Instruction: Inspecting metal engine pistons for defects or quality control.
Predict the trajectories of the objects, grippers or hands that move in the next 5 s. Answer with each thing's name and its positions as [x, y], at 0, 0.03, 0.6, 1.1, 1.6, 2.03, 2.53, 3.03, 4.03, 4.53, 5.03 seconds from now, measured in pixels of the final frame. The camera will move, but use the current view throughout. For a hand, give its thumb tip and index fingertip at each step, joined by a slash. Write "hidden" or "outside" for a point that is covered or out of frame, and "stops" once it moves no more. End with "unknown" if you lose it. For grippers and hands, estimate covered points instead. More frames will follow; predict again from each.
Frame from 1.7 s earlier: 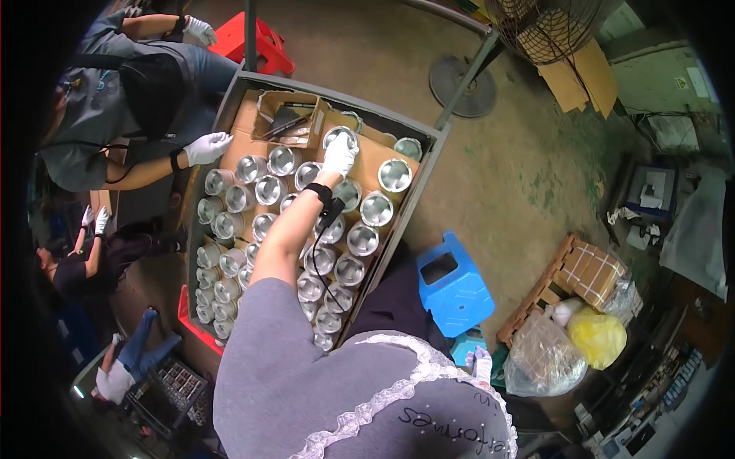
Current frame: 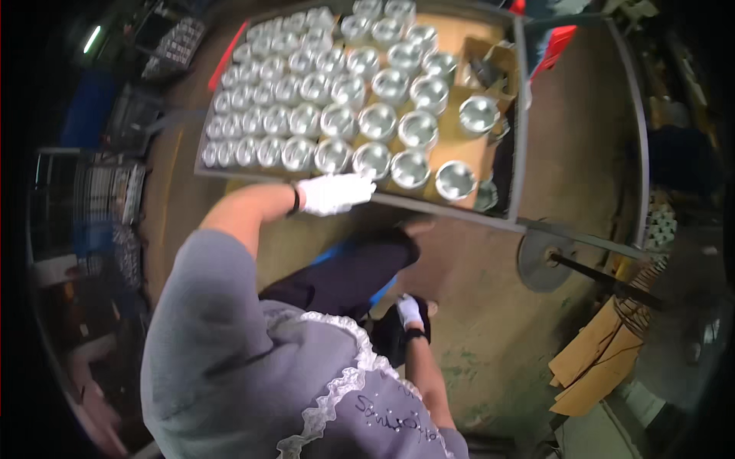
silver metal piston: [455, 180] [455, 180] [455, 180] [455, 180] [455, 180] [455, 180] [463, 178] [441, 185] [408, 280] [396, 281] [407, 277]
blue plastic stool: [365, 279] [365, 279] [370, 311] [371, 294] [371, 277] hidden hidden hidden hidden hidden hidden
left hand: [348, 206]/[368, 196] [344, 205]/[366, 199] [343, 210]/[361, 209] [345, 209]/[363, 206] [333, 200]/[354, 199] [372, 224]/[385, 207] [475, 201]/[469, 193] [436, 152]/[451, 165] [392, 300]/[388, 283] [400, 270]/[418, 281] [414, 244]/[432, 246]
right hand: [393, 299]/[393, 294] [389, 300]/[389, 296] [346, 308]/[345, 304] [357, 293]/[357, 291] [392, 253]/[392, 256] [422, 271]/[430, 263] [408, 309]/[413, 299] [423, 270]/[426, 260] [414, 309]/[425, 278] [370, 277]/[436, 309] [374, 285]/[436, 304]

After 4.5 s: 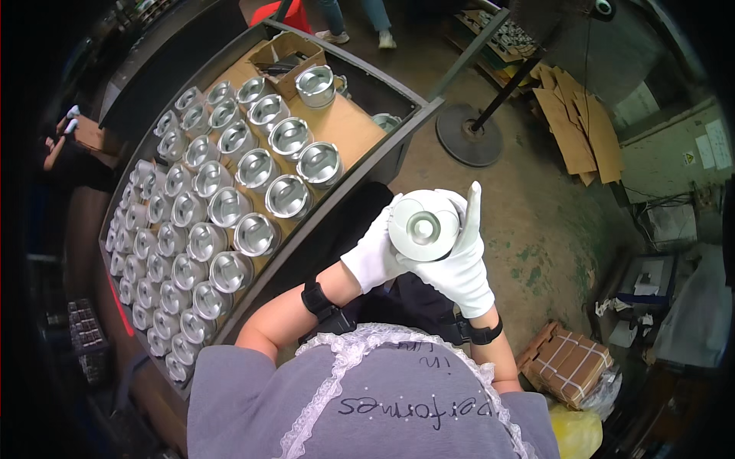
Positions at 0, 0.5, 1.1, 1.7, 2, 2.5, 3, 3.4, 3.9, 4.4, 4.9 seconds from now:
silver metal piston: [424, 225] [424, 218] [440, 223] [423, 224] [432, 216] [409, 216] [452, 240] [449, 269] [431, 279] [352, 102] [343, 107]
left hand: [412, 214]/[436, 208] [391, 192]/[403, 182] [435, 201]/[428, 197] [413, 197]/[422, 200] [409, 198]/[414, 195] [391, 199]/[416, 191] [451, 264]/[423, 191] [453, 284]/[430, 218] [439, 307]/[436, 228] [366, 113]/[343, 88] [356, 112]/[337, 99]
right hand: [402, 255]/[483, 181] [414, 257]/[473, 194] [452, 249]/[431, 227] [439, 239]/[445, 205] [443, 235]/[434, 206] [427, 240]/[444, 199] [473, 223]/[450, 198] [494, 236]/[460, 210] [468, 248]/[439, 229] [436, 232]/[416, 218] [444, 247]/[429, 239]

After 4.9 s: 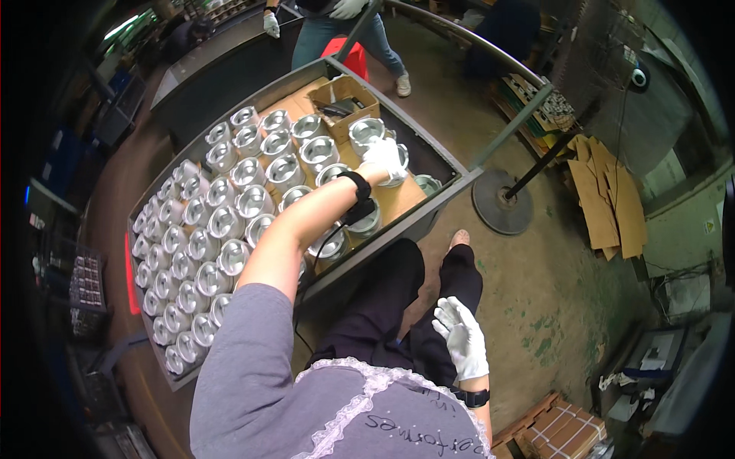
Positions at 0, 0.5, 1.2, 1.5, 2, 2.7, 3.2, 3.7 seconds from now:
silver metal piston: [364, 218] [360, 210] [372, 196] [407, 257] [446, 283] [456, 284] [456, 285] [437, 277]
left hand: [402, 169]/[386, 152] [383, 218]/[369, 217] [370, 197]/[370, 189] [387, 216]/[405, 228] [444, 265]/[453, 257] [448, 260]/[452, 261] [445, 258]/[450, 260] [422, 256]/[449, 255]
right hand: [463, 310]/[450, 300] [455, 304]/[443, 296] [452, 306]/[440, 295] [447, 289]/[445, 269] [456, 302]/[475, 280] [466, 299]/[461, 272] [462, 306]/[453, 278] [443, 300]/[475, 265]

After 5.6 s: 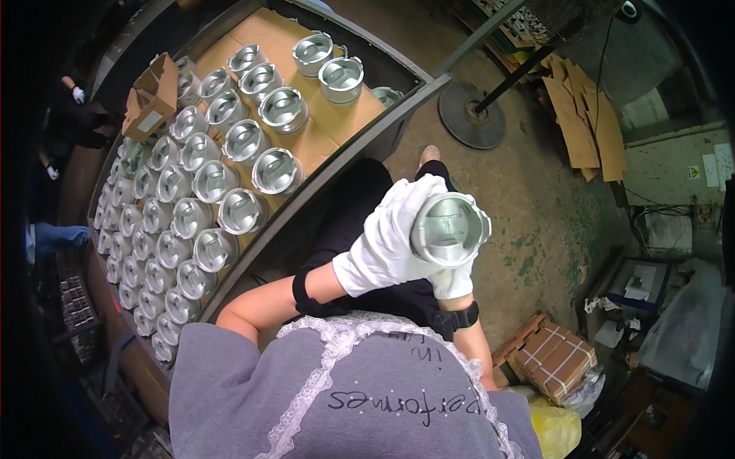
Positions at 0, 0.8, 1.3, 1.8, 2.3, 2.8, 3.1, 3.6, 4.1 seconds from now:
silver metal piston: [448, 229] [327, 128] [328, 122] stops
silver metal piston: [283, 109] [283, 109] [283, 109] [280, 108] [276, 110] [342, 168] [394, 179] [429, 196] [404, 205]
left hand: [447, 250]/[430, 177] [315, 123]/[323, 110] [325, 115]/[319, 116] [303, 116]/[295, 114] [271, 97]/[274, 98] [347, 169]/[354, 151] [372, 169]/[367, 141] [377, 190]/[392, 191] [384, 164]/[411, 177]
right hand: [437, 209]/[433, 181] [428, 212]/[407, 191] [440, 229]/[422, 215] [428, 225]/[413, 214] unknown

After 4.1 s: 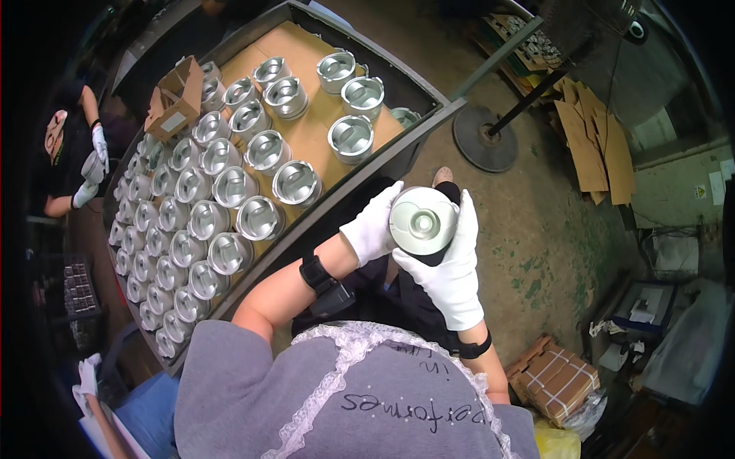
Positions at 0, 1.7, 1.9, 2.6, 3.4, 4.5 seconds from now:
silver metal piston: [423, 220] [451, 218] [453, 237] [370, 219] [315, 114] [315, 114]
silver metal piston: [285, 96] [285, 96] [285, 96] [285, 96] [284, 94] [280, 78]
left hand: [404, 182]/[428, 196] [458, 248]/[442, 177] [444, 265]/[439, 199] [349, 213]/[359, 192] [312, 101]/[307, 101] [278, 67]/[282, 73]
right hand: [409, 247]/[466, 198] [480, 211]/[464, 183] [480, 214]/[455, 189] [427, 239]/[411, 223] [447, 253]/[431, 243] [447, 251]/[431, 243]

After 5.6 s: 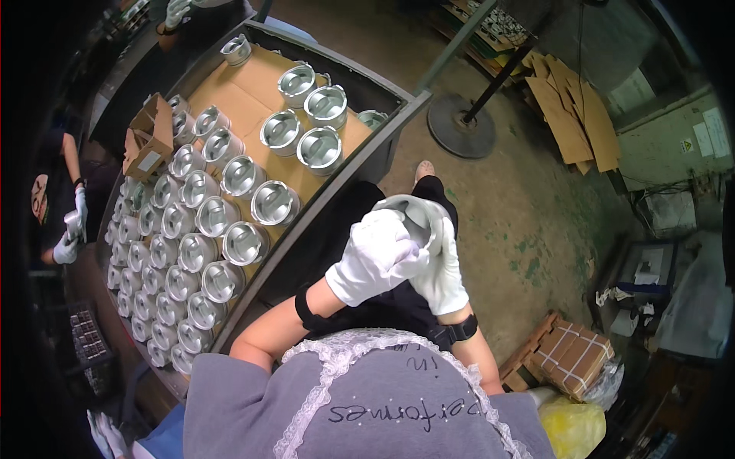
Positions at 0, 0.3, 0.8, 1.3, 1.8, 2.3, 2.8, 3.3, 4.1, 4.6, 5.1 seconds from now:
silver metal piston: [408, 226] [417, 222] [399, 220] [400, 215] [415, 225] [415, 219] [417, 220] [410, 228] [401, 236] [376, 276] [375, 289]
left hand: [413, 244]/[410, 242] [364, 196]/[394, 207] [395, 242]/[395, 209] [372, 192]/[385, 189] [381, 194]/[402, 197] [403, 219]/[380, 182] [371, 246]/[379, 204] [419, 249]/[386, 201] [381, 210]/[379, 213] [360, 217]/[361, 257] [371, 239]/[364, 274]
right hand: [449, 224]/[412, 206] [396, 243]/[442, 182] [413, 257]/[437, 220] [418, 246]/[397, 243] [427, 252]/[392, 233] [423, 237]/[411, 214] [425, 239]/[411, 215] [416, 255]/[396, 241] [403, 261]/[385, 246] [416, 282]/[412, 256] [392, 288]/[400, 287]

